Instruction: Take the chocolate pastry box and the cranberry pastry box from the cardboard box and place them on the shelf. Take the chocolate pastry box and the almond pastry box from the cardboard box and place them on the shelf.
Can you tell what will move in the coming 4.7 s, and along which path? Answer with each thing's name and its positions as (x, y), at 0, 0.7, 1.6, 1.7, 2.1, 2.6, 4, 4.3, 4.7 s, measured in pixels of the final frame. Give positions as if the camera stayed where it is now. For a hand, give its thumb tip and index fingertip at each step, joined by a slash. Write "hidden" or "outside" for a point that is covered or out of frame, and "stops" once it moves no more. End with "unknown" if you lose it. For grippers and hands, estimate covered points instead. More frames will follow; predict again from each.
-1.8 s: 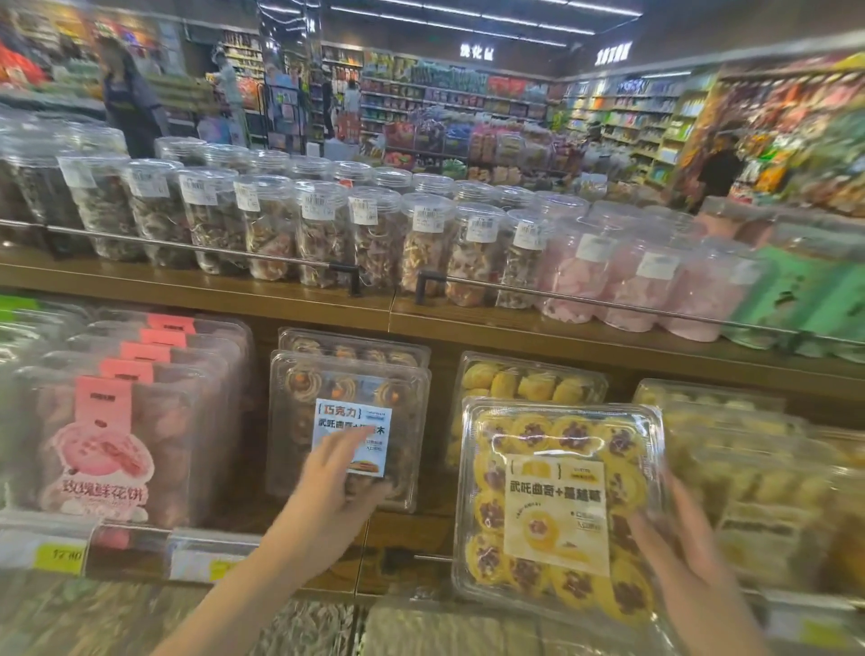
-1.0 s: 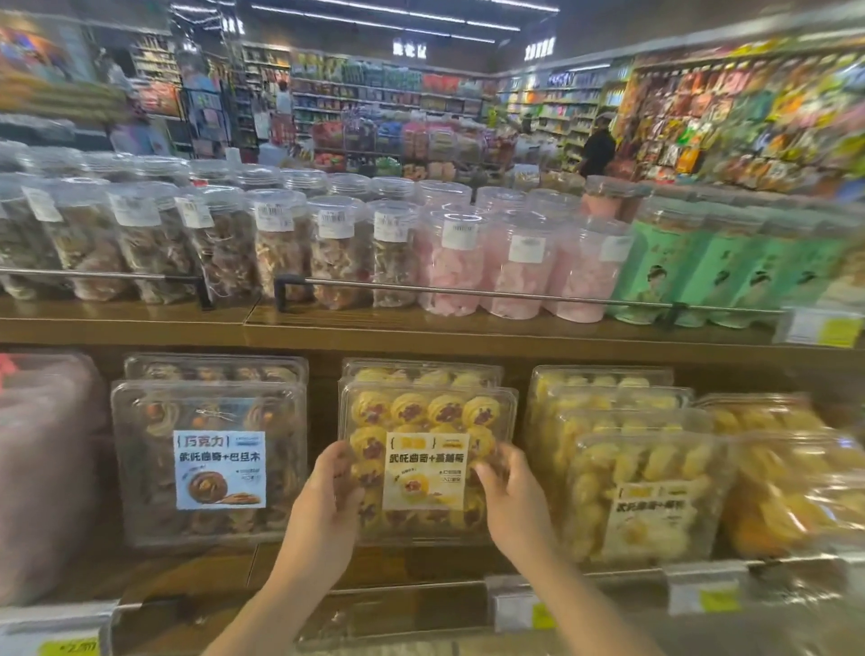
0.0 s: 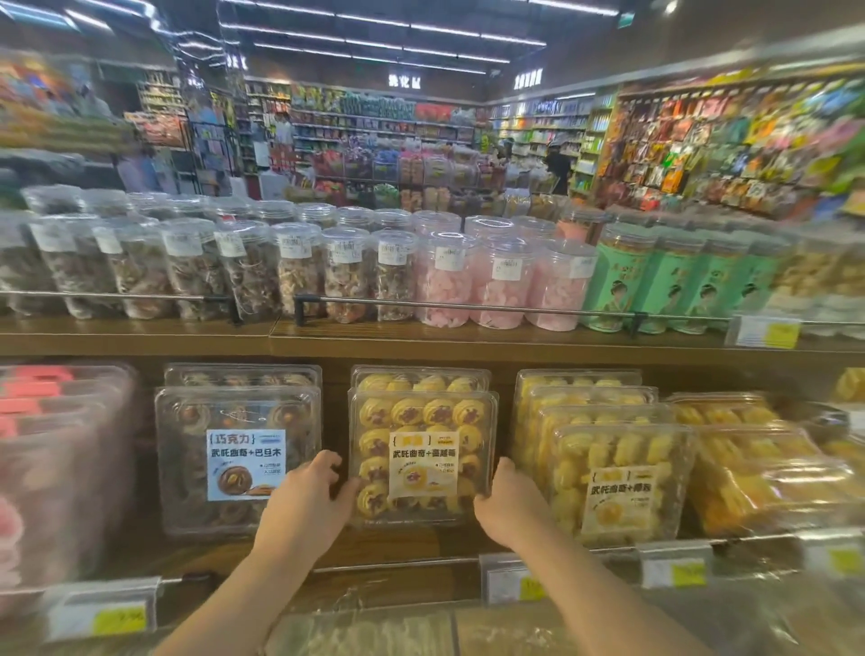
left hand: (360, 473)/(338, 447) outside/(90, 621) unknown
right hand: (479, 491)/(498, 465) (401, 579)/(417, 515) unknown

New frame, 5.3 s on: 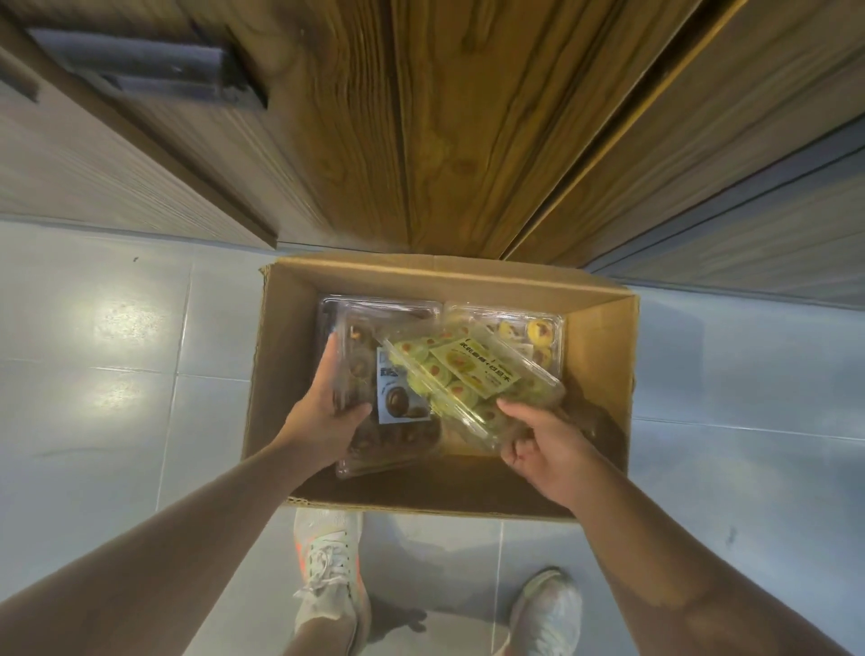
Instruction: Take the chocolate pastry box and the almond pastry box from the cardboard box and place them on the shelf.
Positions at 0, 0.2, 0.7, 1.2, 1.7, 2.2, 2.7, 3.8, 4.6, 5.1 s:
clear box of chocolate pastries with blue label: (392, 388) (379, 391) (367, 483) hidden hidden hidden hidden hidden hidden hidden
clear box of green almond pastries: (473, 375) (494, 383) outside hidden hidden hidden hidden hidden hidden hidden
left hand: (367, 404)/(342, 323) (350, 409)/(332, 321) outside unknown
right hand: (495, 407)/(504, 392) (525, 416)/(542, 377) outside unknown

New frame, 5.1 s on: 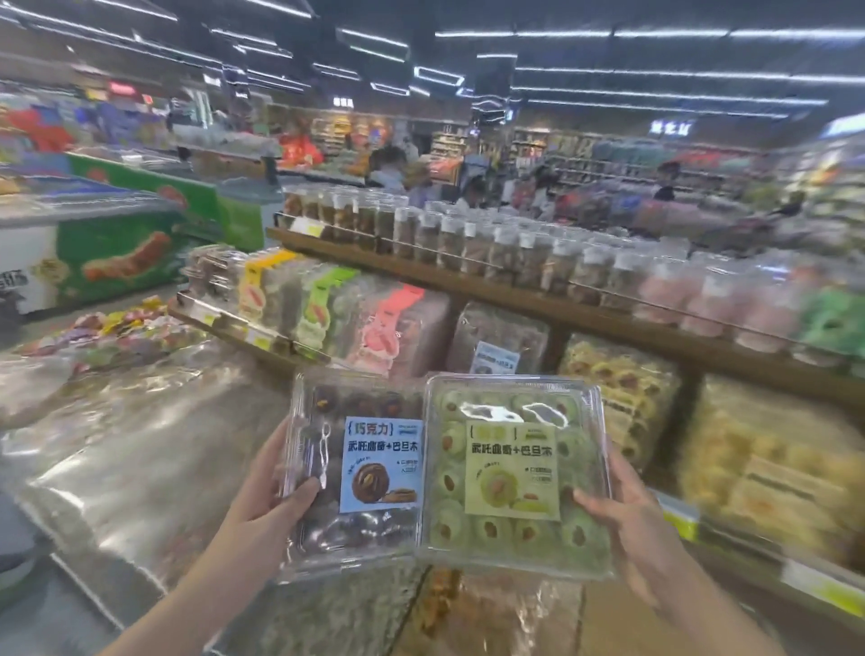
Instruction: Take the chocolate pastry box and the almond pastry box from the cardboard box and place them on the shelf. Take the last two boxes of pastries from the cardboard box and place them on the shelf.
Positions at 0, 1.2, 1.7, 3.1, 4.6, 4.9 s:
clear box of chocolate pastries with blue label: (365, 468) (486, 370) (484, 379) (479, 373) stops
clear box of green almond pastries: (514, 472) (593, 410) (590, 412) (610, 417) stops
left hand: (312, 485)/(301, 421) (453, 368)/(458, 349) (454, 371)/(451, 355) (560, 425)/(564, 397) (485, 404)/(480, 386) (412, 474)/(381, 457)
right hand: (571, 497)/(586, 431) (625, 442)/(650, 398) (623, 443)/(646, 399) (652, 440)/(676, 424) (596, 439)/(612, 414) (476, 461)/(481, 426)

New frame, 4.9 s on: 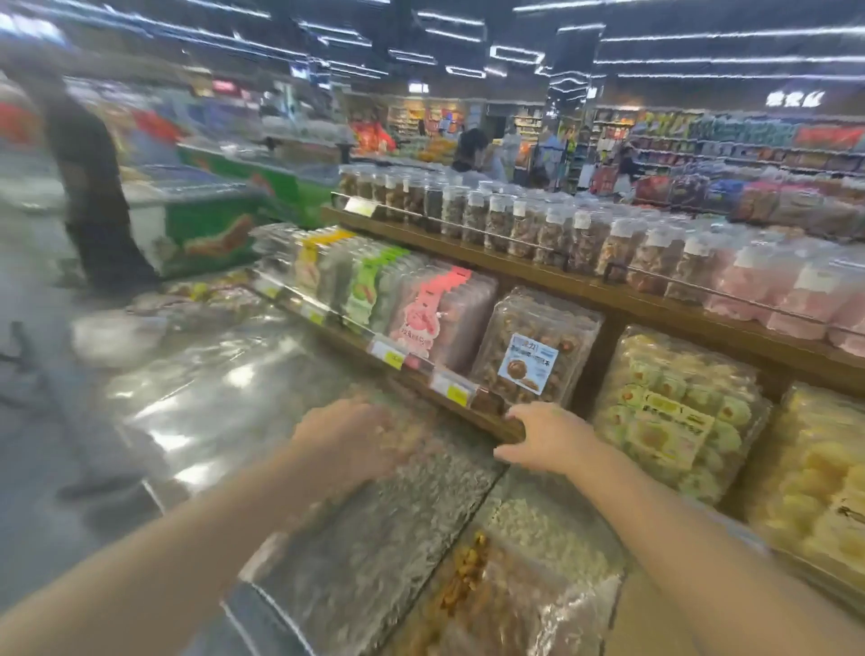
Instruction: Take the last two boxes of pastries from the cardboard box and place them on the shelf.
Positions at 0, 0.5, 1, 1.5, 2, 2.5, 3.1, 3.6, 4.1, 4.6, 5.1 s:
left hand: (419, 450)/(396, 431) outside unknown
right hand: (493, 447)/(506, 413) outside/(70, 566) unknown

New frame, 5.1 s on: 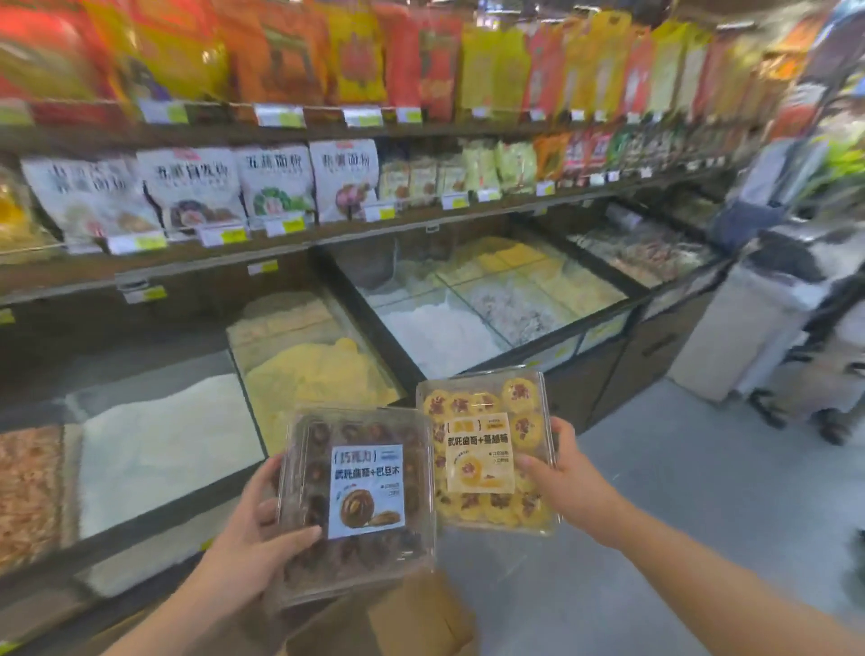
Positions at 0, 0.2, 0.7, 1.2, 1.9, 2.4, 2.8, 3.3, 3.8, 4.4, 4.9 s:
clear box of chocolate pastries with blue label: (359, 498) (417, 466) outside outside hidden hidden hidden hidden hidden hidden hidden
clear box of yellow cranberry pastries: (485, 452) (552, 438) outside outside hidden hidden hidden hidden hidden hidden hidden
left hand: (337, 532)/(293, 452) (374, 499)/(337, 404) (829, 517)/(741, 375) outside outside unknown
right hand: (518, 454)/(538, 416) (593, 437)/(613, 393) outside unknown

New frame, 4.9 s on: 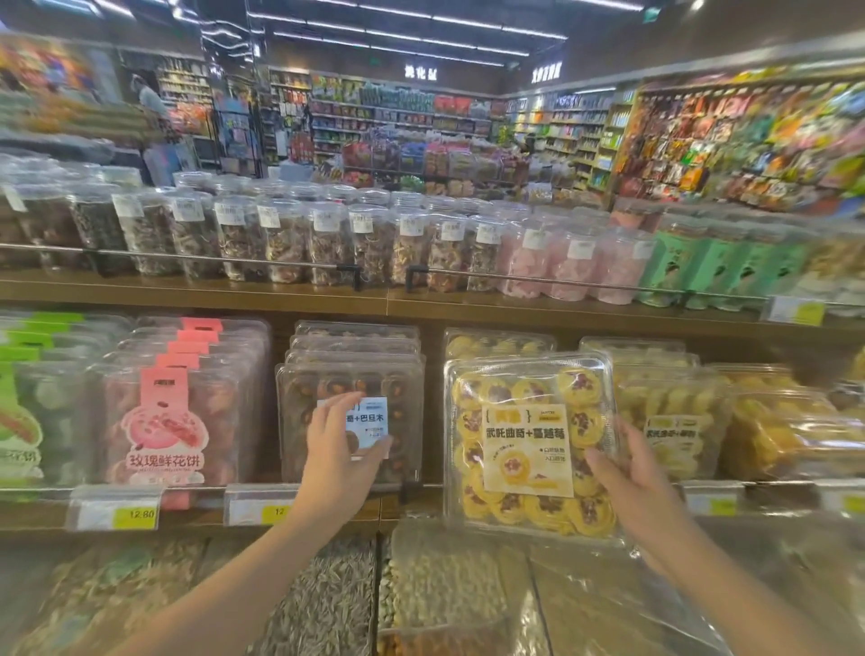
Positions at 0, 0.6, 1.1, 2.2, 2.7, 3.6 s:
clear box of yellow cranberry pastries: (531, 448) (594, 447) (548, 415) (533, 435) stops
left hand: (389, 437)/(363, 390) (553, 486)/(528, 453) (516, 436)/(495, 408) (507, 453)/(479, 427) (484, 458)/(462, 422) (290, 487)/(283, 440)
right hand: (591, 457)/(600, 412) (661, 445)/(661, 405) (606, 412)/(607, 388) (582, 438)/(588, 426) (591, 444)/(601, 424) (457, 436)/(485, 397)

